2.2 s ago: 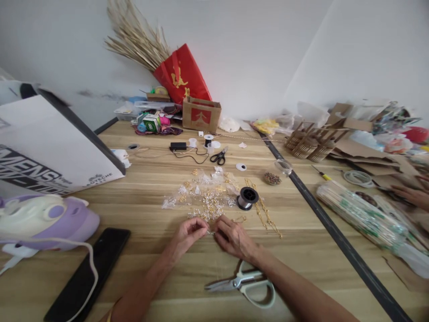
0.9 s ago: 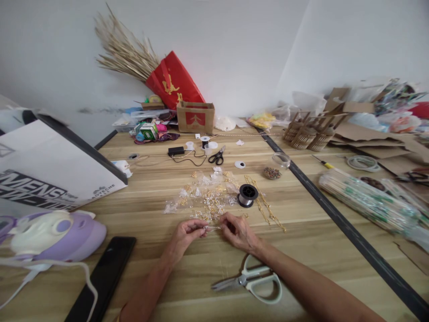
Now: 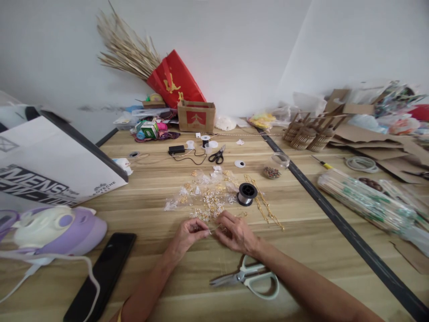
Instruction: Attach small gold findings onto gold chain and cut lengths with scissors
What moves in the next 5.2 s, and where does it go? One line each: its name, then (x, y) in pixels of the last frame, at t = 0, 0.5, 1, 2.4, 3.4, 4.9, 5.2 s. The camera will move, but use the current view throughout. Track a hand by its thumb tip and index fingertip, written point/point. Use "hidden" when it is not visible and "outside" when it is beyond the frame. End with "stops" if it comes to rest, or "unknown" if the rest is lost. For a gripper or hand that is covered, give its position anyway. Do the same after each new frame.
gold beaded chain strand: (212, 232) (214, 234) (214, 234) (217, 229) (214, 234) (205, 239) (201, 241)
left hand: (212, 234)/(206, 231) (215, 236)/(210, 235) (213, 237)/(214, 238) (212, 224)/(211, 226) (205, 234)/(203, 239) (190, 246)/(190, 249) (181, 248)/(186, 251)
right hand: (218, 233)/(215, 227) (217, 236)/(215, 238) (218, 236)/(216, 238) (245, 219)/(245, 221) (247, 219)/(247, 222) (269, 240)/(266, 245) (268, 245)/(266, 249)

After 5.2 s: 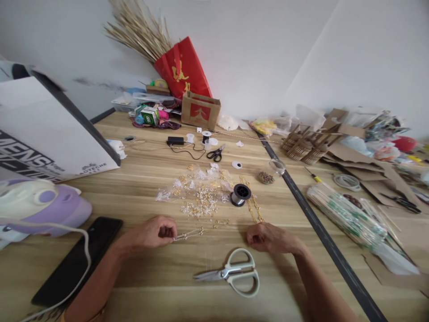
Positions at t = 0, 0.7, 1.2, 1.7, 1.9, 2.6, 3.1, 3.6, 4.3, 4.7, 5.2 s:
gold beaded chain strand: (190, 234) (187, 236) (187, 237) (189, 236) (192, 235) (180, 238) (172, 241) stops
left hand: (169, 239)/(174, 242) (166, 240)/(170, 243) (162, 242)/(168, 248) (169, 241)/(171, 241) (183, 235)/(182, 237) (216, 223)/(217, 230) (216, 225)/(221, 227) (222, 224)/(227, 227) (224, 225)/(223, 229) (225, 225)/(223, 231) (224, 223)/(225, 227)
right hand: (255, 246)/(252, 249) (230, 229)/(230, 229) (236, 228)/(236, 231) (243, 226)/(244, 229) (245, 226)/(246, 229) (230, 226)/(230, 230) (233, 230)/(234, 233) stops

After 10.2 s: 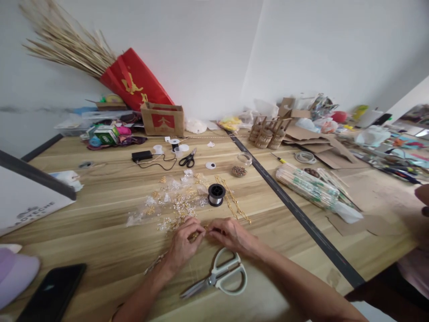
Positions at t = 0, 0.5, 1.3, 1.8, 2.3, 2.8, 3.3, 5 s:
gold beaded chain strand: (156, 263) (155, 264) (153, 263) (161, 257) (169, 252) (176, 246) stops
black spool of clear beading line: (216, 194) (216, 194) (216, 194) (216, 194) (221, 193) (214, 180) (212, 179) (207, 176)
left hand: (204, 230)/(205, 237) (205, 236)/(208, 239) (200, 230)/(201, 235) (200, 224)/(204, 224) (223, 202)/(227, 185) (215, 187)/(220, 176) (213, 185)/(219, 174) (208, 181)/(209, 169)
right hand: (212, 233)/(207, 236) (226, 230)/(228, 237) (333, 255)/(324, 262) (315, 241)/(305, 248) (253, 254)/(249, 258) (232, 249)/(230, 255) (245, 265)/(248, 275) (308, 314)/outside

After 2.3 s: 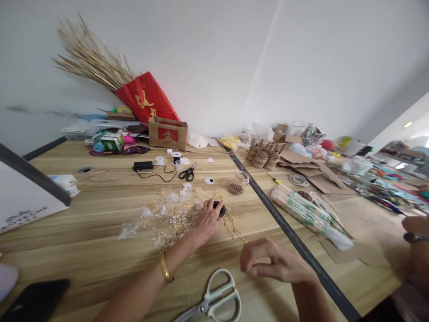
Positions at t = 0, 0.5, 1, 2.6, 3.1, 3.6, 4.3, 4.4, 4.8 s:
gold beaded chain strand: (163, 269) (171, 264) (171, 264) (171, 264) (171, 264) (191, 248) (183, 254) (173, 260) (168, 264)
black spool of clear beading line: (219, 209) (212, 196) (211, 195) (206, 191) (203, 196) stops
left hand: (220, 219)/(225, 202) (213, 202)/(219, 192) (211, 201)/(218, 191) (207, 196)/(209, 184) (195, 209)/(202, 196) (191, 247)/(197, 247) (176, 259)/(178, 258) (169, 263)/(171, 263) (157, 275)/(160, 278)
right hand: (251, 275)/(246, 279) (229, 269)/(226, 276) (242, 287)/(244, 299) outside (265, 279)/(269, 289) (209, 241)/(209, 243) (203, 249)/(202, 252) (203, 250)/(201, 254) (225, 228)/(227, 232)

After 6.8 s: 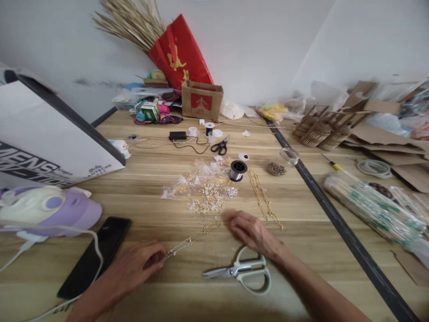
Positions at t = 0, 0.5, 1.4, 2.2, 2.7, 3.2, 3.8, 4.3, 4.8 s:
gold beaded chain strand: (178, 248) (180, 254) (180, 254) (180, 254) (180, 254) (180, 254) (180, 254) (189, 246) (218, 228)
left hand: (161, 260)/(161, 264) (200, 221)/(202, 226) (223, 218)/(227, 217) (218, 216)/(219, 221) (211, 205)/(210, 208) (206, 202)/(205, 204) (209, 204)/(208, 206) (216, 219)/(219, 219) (214, 216)/(222, 217)
right hand: (234, 228)/(230, 231) (294, 200)/(293, 205) (230, 216)/(233, 221) (223, 219)/(219, 221) (247, 195)/(247, 197) (315, 188)/(314, 190) (227, 228)/(226, 232) (228, 221)/(226, 223) (230, 218)/(228, 221)

